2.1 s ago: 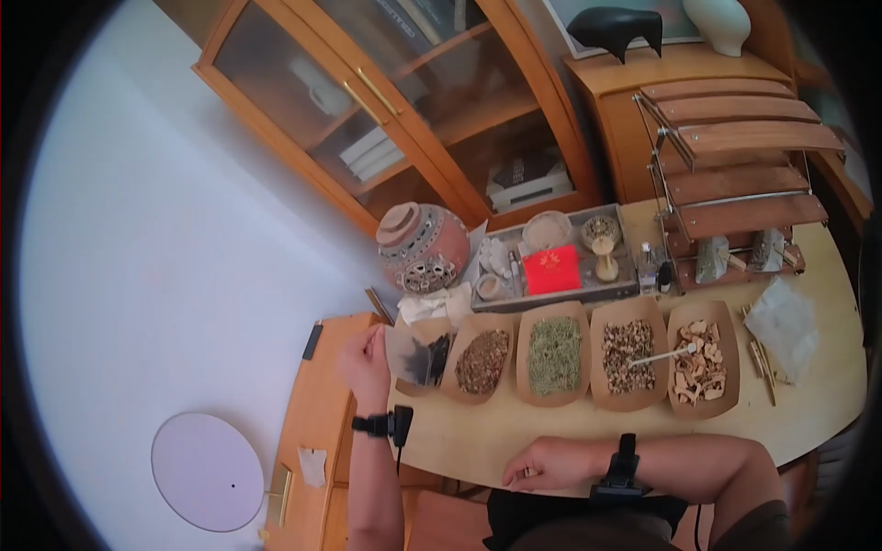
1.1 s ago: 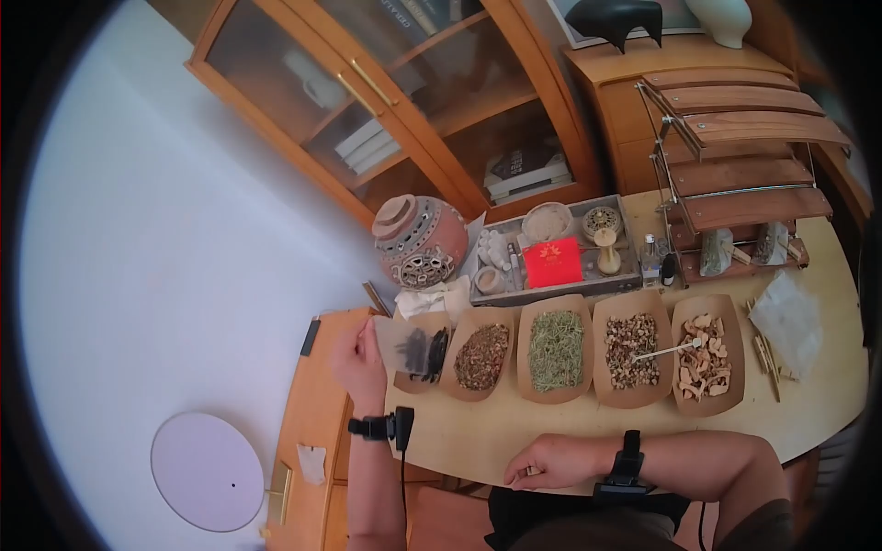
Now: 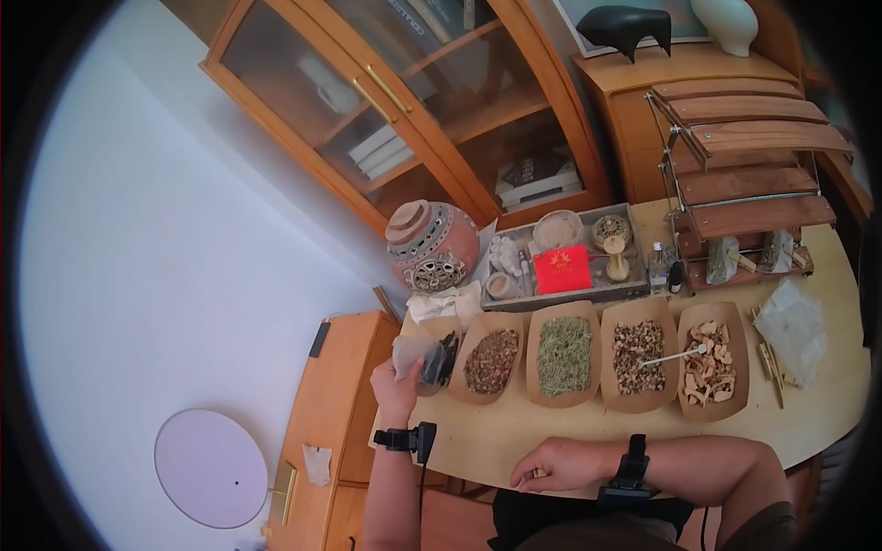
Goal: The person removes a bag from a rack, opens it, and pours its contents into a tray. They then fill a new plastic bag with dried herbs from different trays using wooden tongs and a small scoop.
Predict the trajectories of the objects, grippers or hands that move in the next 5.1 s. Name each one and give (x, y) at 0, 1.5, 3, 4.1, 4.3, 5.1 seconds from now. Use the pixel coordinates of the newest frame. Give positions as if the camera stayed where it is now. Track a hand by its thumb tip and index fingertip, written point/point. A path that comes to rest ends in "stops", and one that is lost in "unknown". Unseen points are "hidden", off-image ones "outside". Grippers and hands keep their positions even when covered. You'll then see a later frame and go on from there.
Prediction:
clear zip bag for dark herb strips: (416, 358) (401, 352) (403, 357) (396, 360) (401, 362) (409, 363)
left hand: (420, 361)/(415, 358) (407, 350)/(405, 349) (411, 352)/(405, 346) (401, 348)/(397, 348) (403, 348)/(400, 348) (415, 350)/(405, 353)

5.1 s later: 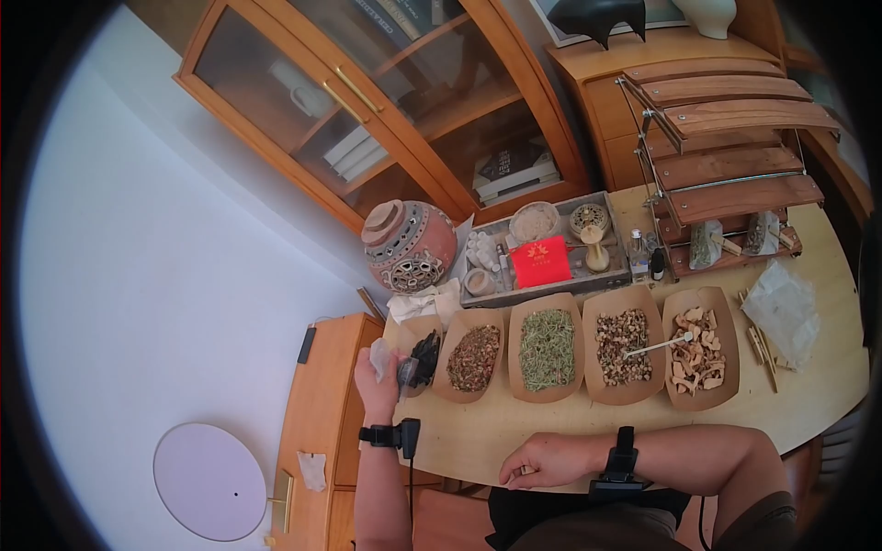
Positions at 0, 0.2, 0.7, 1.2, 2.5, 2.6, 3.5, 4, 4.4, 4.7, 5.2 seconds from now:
clear zip bag for dark herb strips: (391, 365) (387, 362) (389, 366) (390, 367) (387, 363) (387, 363) (377, 373) (368, 369) stops
left hand: (397, 351)/(387, 355) (393, 346)/(382, 351) (402, 353)/(388, 354) (401, 350)/(388, 357) (399, 350)/(393, 347) (394, 349)/(391, 346) (376, 357)/(372, 353) stops
right hand: (511, 488)/(505, 483) (511, 488)/(505, 483) (511, 488)/(505, 483) (511, 488)/(505, 483) (511, 488)/(505, 483) (510, 487)/(504, 482) (508, 487)/(501, 483) (407, 351)/(405, 341) (393, 359)/(401, 348) (384, 362)/(394, 352) (386, 361)/(393, 359)

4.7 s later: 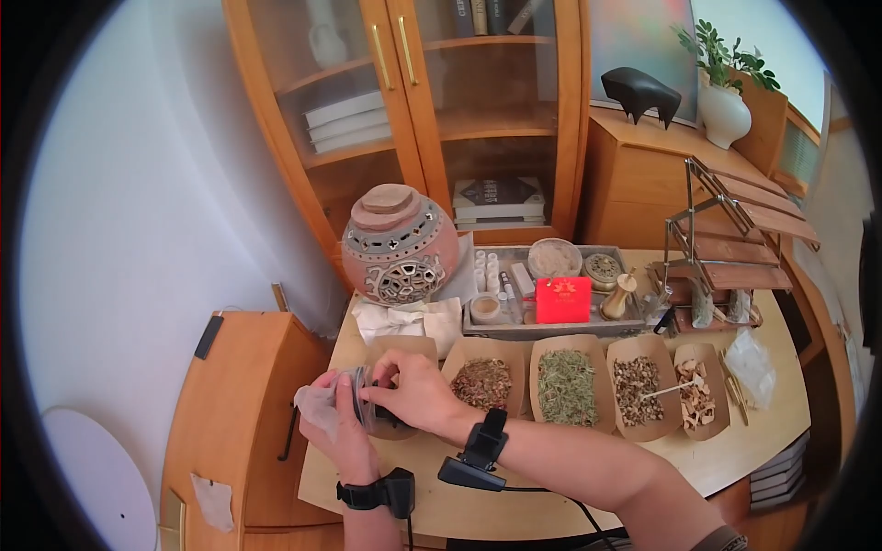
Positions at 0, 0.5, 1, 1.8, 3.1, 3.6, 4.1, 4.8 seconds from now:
clear zip bag for dark herb strips: (335, 404) (342, 400) (347, 404) (349, 404) (362, 404) (366, 402) (367, 401) (359, 403)
left hand: (345, 377)/(336, 375) (351, 376)/(344, 375) (353, 378)/(342, 378) (348, 379)/(339, 378) (360, 382)/(349, 380) (377, 383)/(361, 375) (380, 384)/(362, 371) (359, 381)/(354, 377)
right hand: (366, 391)/(379, 379) (373, 390)/(378, 388) (378, 390)/(385, 388) (399, 375)/(405, 369) (394, 383)/(397, 378) (397, 377)/(399, 377) (398, 379)/(400, 379) (396, 369)/(402, 380)

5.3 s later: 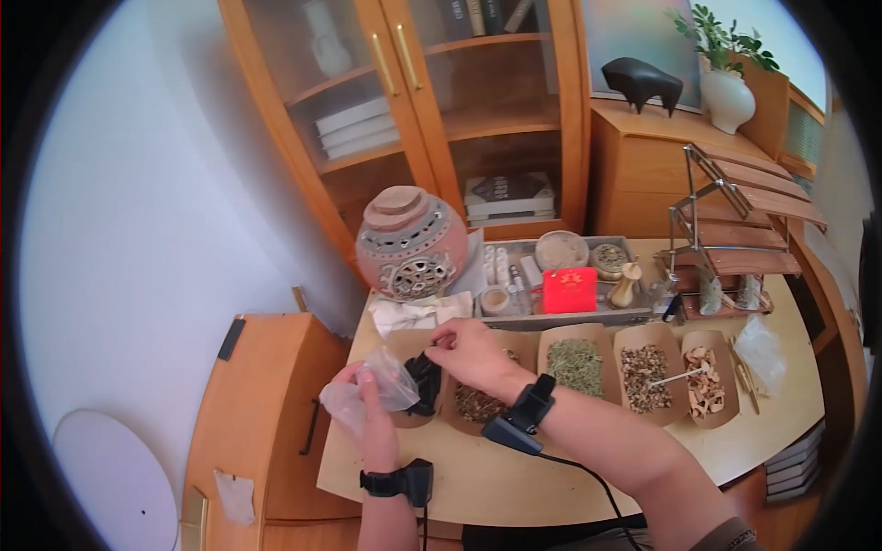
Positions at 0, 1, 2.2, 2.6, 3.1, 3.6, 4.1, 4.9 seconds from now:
clear zip bag for dark herb strips: (369, 390) (366, 393) (603, 422) (641, 411) (646, 415) (660, 404) (671, 398) (669, 387)
left hand: (364, 374)/(357, 368) (357, 374)/(348, 367) (575, 468)/(573, 448) (582, 457)/(590, 453) (570, 474)/(595, 465) (602, 468)/(602, 466) (617, 460)/(608, 455) (605, 442)/(603, 444)
right hand: (427, 349)/(433, 345) (419, 351)/(424, 334) (632, 387)/(619, 380) (661, 354)/(654, 357) (665, 355)/(656, 354) (676, 354)/(669, 354) (684, 346)/(677, 343) (692, 331)/(687, 330)

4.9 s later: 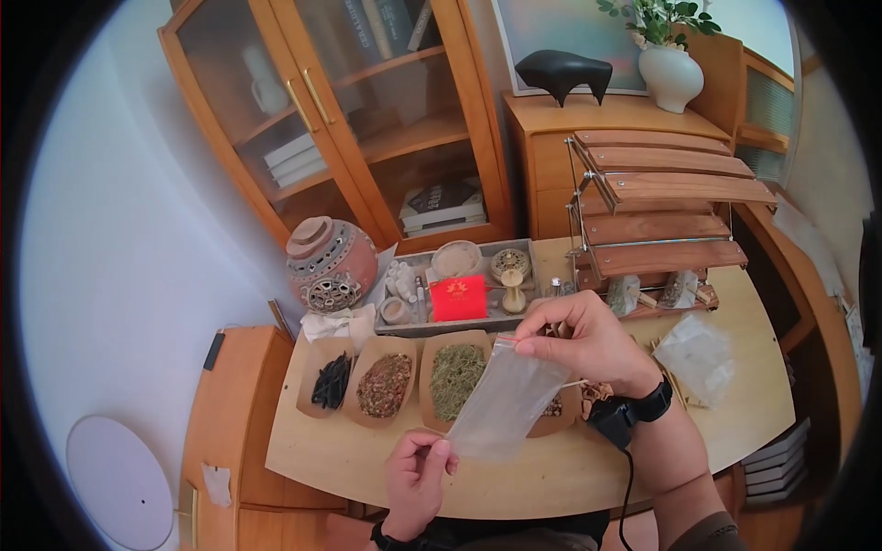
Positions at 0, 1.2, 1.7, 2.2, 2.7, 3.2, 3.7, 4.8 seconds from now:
clear zip bag for dark herb strips: (504, 401) (489, 437) (605, 381) (699, 354) (729, 336) (711, 338) (714, 341) hidden
stack of empty clear plastic bags: (695, 358) (695, 358) (695, 358) (695, 358) (722, 341) (709, 344) (715, 347) (717, 348)
clear bag of green herbs: (623, 295) (623, 295) (623, 295) (623, 295) (623, 295) (623, 295) (623, 295) (612, 382)
wooden clothespin: (648, 299) (648, 299) (648, 299) (648, 299) (648, 299) (648, 299) (648, 299) (654, 375)
left hand: (444, 444)/(447, 446) (471, 468)/(472, 462) (482, 475)/(482, 469) (482, 482)/(482, 477) (482, 480)/(483, 476) (482, 480)/(484, 476) (480, 481)/(481, 476) (486, 486)/(491, 479)
right hand: (517, 347)/(515, 345) (484, 387)/(482, 381) (656, 324)/(649, 318) (725, 368)/(742, 358) (759, 343)/(757, 345) (725, 344)/(736, 326) (697, 375)/(698, 353) (652, 384)/(656, 371)

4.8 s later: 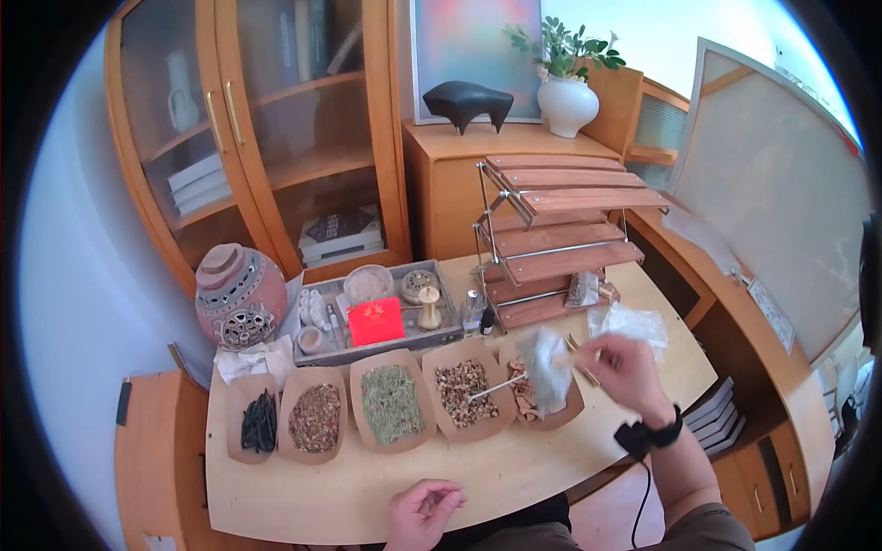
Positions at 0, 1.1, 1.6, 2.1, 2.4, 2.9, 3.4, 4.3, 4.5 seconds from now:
clear bag of green herbs: (547, 369) (465, 495) (458, 491) (453, 483) (433, 486) (409, 476) (422, 436) (398, 443) (400, 444)
wooden clothespin: (582, 358) (514, 472) (646, 380) (636, 372) stops
left hand: (454, 493)/(455, 486) (455, 493)/(461, 475) (443, 487)/(449, 471) (448, 485)/(441, 461) (437, 486)/(425, 465) (405, 477)/(399, 460) (428, 473)/(410, 460) (360, 436)/(367, 435) (367, 438)/(376, 441)
right hand: (581, 366)/(582, 355) (537, 462)/(535, 462) (654, 385)/(656, 380) (538, 460)/(541, 442) (454, 479)/(456, 464) (419, 468)/(416, 455) (433, 404)/(434, 398) (431, 426)/(412, 401) (429, 418)/(417, 398)

